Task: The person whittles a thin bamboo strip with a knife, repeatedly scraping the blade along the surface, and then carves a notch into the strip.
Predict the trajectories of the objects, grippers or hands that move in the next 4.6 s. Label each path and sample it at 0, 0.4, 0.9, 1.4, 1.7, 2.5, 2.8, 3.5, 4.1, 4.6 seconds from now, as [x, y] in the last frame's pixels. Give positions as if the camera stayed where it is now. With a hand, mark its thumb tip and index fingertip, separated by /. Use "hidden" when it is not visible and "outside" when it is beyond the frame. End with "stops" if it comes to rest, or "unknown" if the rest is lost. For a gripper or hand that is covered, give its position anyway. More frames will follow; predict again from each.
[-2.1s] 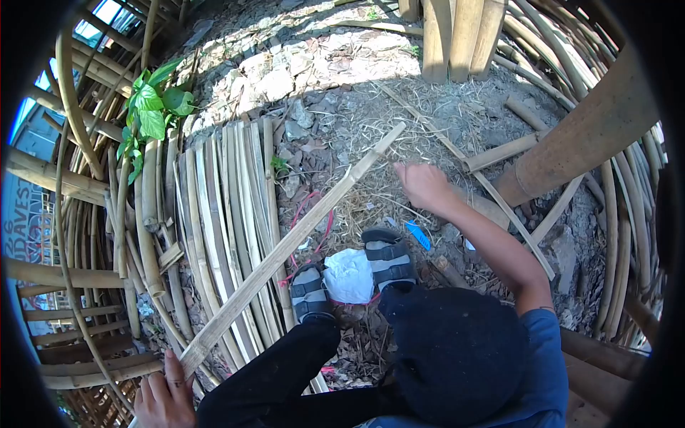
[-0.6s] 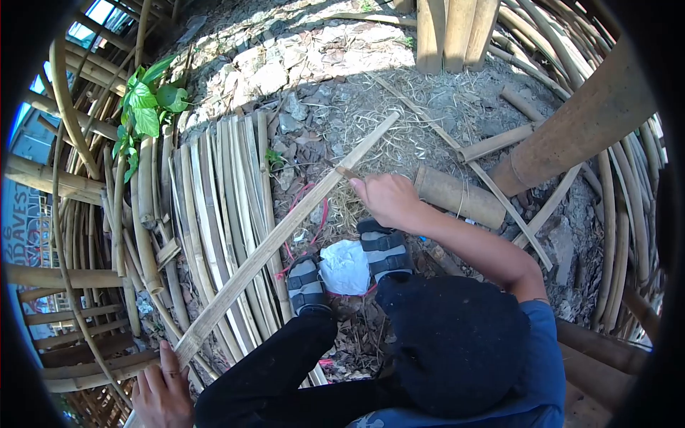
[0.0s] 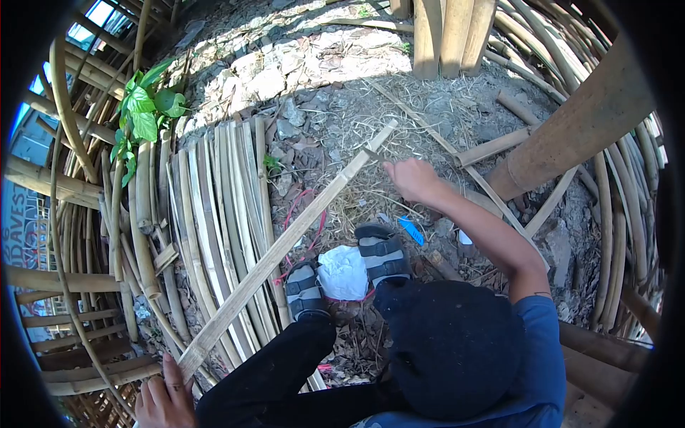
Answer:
long pale bamboo strip: [270, 260] [270, 260] [272, 257] [272, 253] [267, 246] [282, 248] [282, 251] [284, 251] [300, 247] [301, 248]
green-handled knife: [380, 159] [380, 158] [333, 203] [375, 167] [362, 185] [346, 191] [343, 189] [320, 235] [323, 241] [353, 190]
left hand: [176, 375]/[167, 349] [178, 384]/[157, 353] [183, 376]/[169, 356] [180, 377]/[167, 356] [176, 364]/[164, 337] [198, 353]/[203, 362] [203, 359]/[204, 372] [204, 342]/[209, 355] [236, 344]/[229, 366] [236, 342]/[228, 365]
right hand: [377, 171]/[395, 182] [376, 170]/[394, 187] [350, 198]/[370, 209] [381, 169]/[396, 188] [362, 196]/[384, 194] [343, 200]/[361, 214] [345, 195]/[362, 207] [323, 239]/[345, 246] [331, 241]/[351, 247] [356, 200]/[376, 212]

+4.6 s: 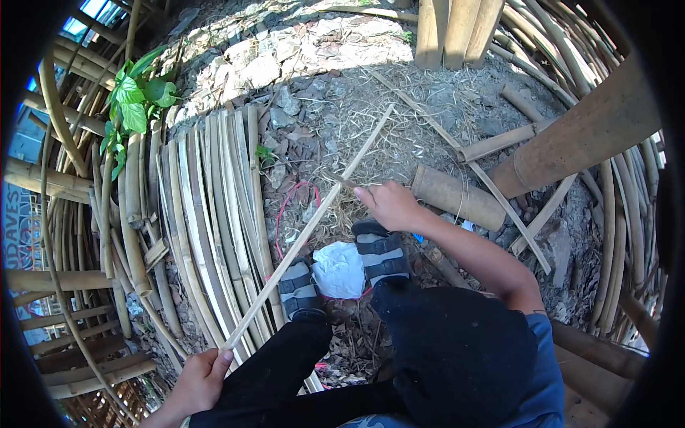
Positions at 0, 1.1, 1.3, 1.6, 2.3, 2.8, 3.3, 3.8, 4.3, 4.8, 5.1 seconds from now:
green-handled knife: [352, 185] [359, 189] [324, 235] [347, 193] [353, 183] [349, 184] [328, 227] [340, 219] [361, 189] [346, 216] [318, 239]
right hand: [355, 196]/[375, 208] [355, 186]/[367, 211] [333, 236]/[356, 245] [353, 201]/[370, 213] [348, 208]/[369, 213] [352, 190]/[370, 203] [335, 231]/[359, 232] [342, 229]/[364, 230] [367, 199]/[385, 206] [348, 261]/[363, 244] [335, 249]/[355, 235]

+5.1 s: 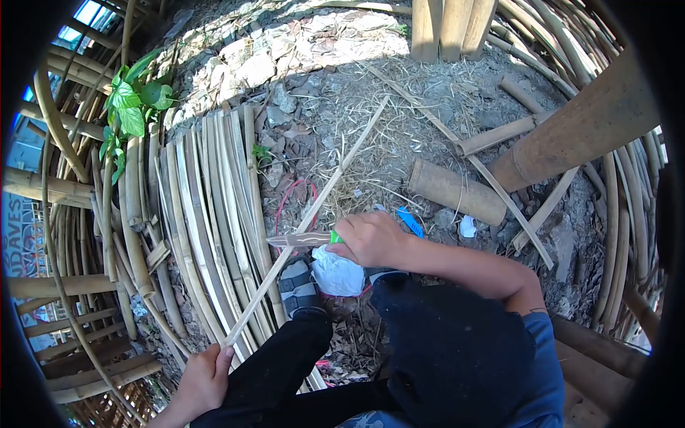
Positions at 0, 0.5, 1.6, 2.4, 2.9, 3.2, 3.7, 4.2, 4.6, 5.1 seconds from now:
long pale bamboo strip: [293, 243] [291, 244] [293, 239] [287, 238] [281, 233] [281, 236] [277, 241] [236, 224] [291, 201] [290, 203]
green-handled knife: [312, 239] [327, 269] [354, 182] [356, 199] [348, 216] [337, 206] [330, 204] [301, 197] [280, 239] [286, 233]
left hand: [231, 350]/[222, 370] [228, 350]/[221, 370] [227, 352]/[217, 369] [228, 327]/[220, 343] [238, 309]/[229, 320] [246, 302]/[238, 310] [239, 305]/[238, 313] [201, 303]/[201, 311] [262, 268]/[263, 278] [264, 284]/[263, 287]
right hand: [329, 248]/[350, 234] [340, 256]/[351, 235] [361, 195]/[380, 198] [359, 219]/[382, 206] [364, 211]/[347, 253] [372, 203]/[336, 255] [344, 205]/[340, 240] [304, 233]/[309, 225] [289, 246]/[305, 266] [293, 234]/[309, 263]

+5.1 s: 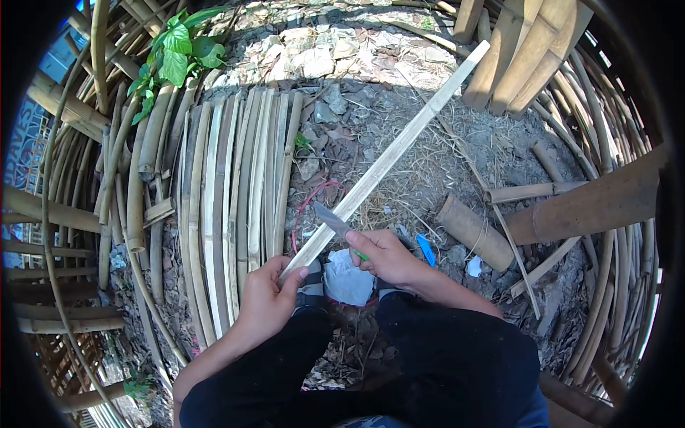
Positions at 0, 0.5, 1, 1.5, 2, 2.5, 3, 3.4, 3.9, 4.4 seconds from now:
long pale bamboo strip: [353, 200] [354, 200] [361, 198] [370, 199] [370, 198] [366, 196] [374, 198] [382, 197] [385, 201] [379, 201]
green-handled knife: [341, 228] [330, 246] [352, 229] [353, 242] [344, 250] [403, 179] [417, 173] [385, 220] [375, 238] [458, 154]
left hand: [303, 272]/[298, 276] [304, 272]/[299, 277] [305, 275]/[299, 281] [308, 279]/[306, 274] [305, 278]/[300, 288] [300, 283]/[301, 284] [303, 284]/[300, 299] [307, 284]/[301, 305] [309, 285]/[302, 306] [303, 287]/[297, 306]
right hand: [351, 230]/[354, 262] [341, 246]/[354, 273] [363, 232]/[374, 263] [364, 239]/[375, 270] [354, 252]/[370, 281] [413, 181]/[412, 217] [421, 180]/[422, 216] [396, 223]/[405, 255] [386, 243]/[400, 273] [464, 159]/[465, 191]

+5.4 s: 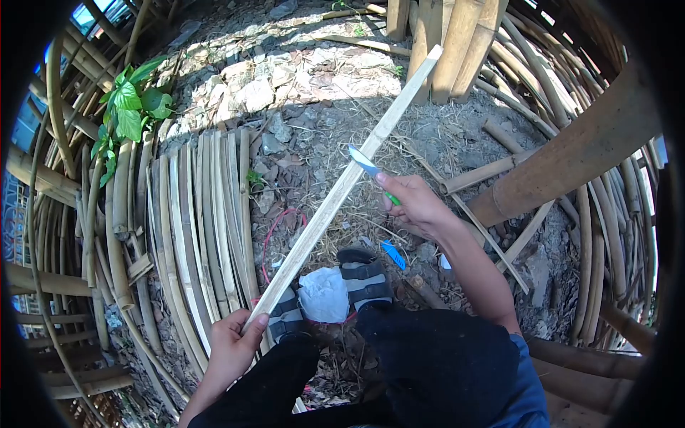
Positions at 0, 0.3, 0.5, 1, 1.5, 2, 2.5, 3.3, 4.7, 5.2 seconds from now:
green-handled knife: [372, 171] [337, 224] [371, 173] [382, 167] [344, 225] [364, 197] [335, 224] [313, 268] [307, 259] [306, 266]
right hand: [377, 176]/[385, 209] [344, 224]/[360, 252] [376, 176]/[386, 208] [388, 170]/[400, 203] [352, 227]/[368, 253] [371, 197]/[381, 229] [345, 214]/[357, 247] [323, 270]/[345, 290] [316, 256]/[338, 285] [315, 262]/[338, 287]

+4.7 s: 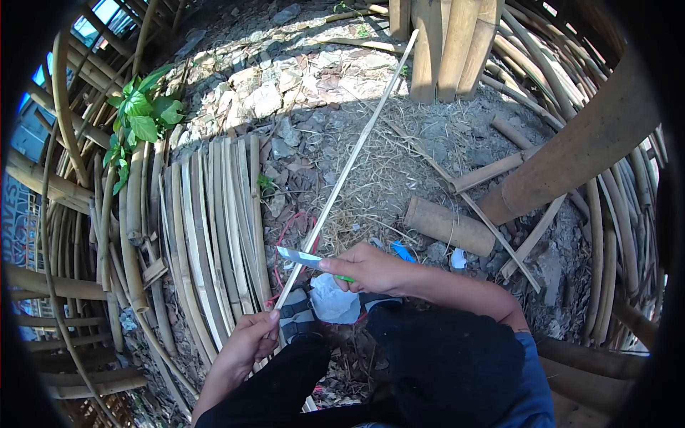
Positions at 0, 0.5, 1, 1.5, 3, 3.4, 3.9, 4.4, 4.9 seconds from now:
long pale bamboo strip: [321, 220] [322, 223] [325, 222] [328, 225] [339, 218] [340, 220] [330, 212] [314, 213] [298, 221]
green-handled knife: [312, 261] [312, 268] [362, 175] [384, 156] [414, 130] [422, 133] [435, 132] [356, 207] [279, 299]
left hand: [275, 310]/[272, 336] [276, 310]/[273, 336] [276, 312]/[273, 338] [277, 315]/[274, 342] [283, 315]/[279, 338] [282, 316]/[278, 341] [277, 313]/[274, 337] [269, 297]/[275, 319] [262, 300]/[272, 308]
right hand: [321, 258]/[343, 286] [320, 263]/[344, 288] [370, 176]/[379, 208] [388, 155]/[405, 185] [391, 144]/[391, 153] [394, 143]/[396, 147] [416, 137]/[418, 146] [364, 205]/[351, 223] [284, 303]/[303, 324]

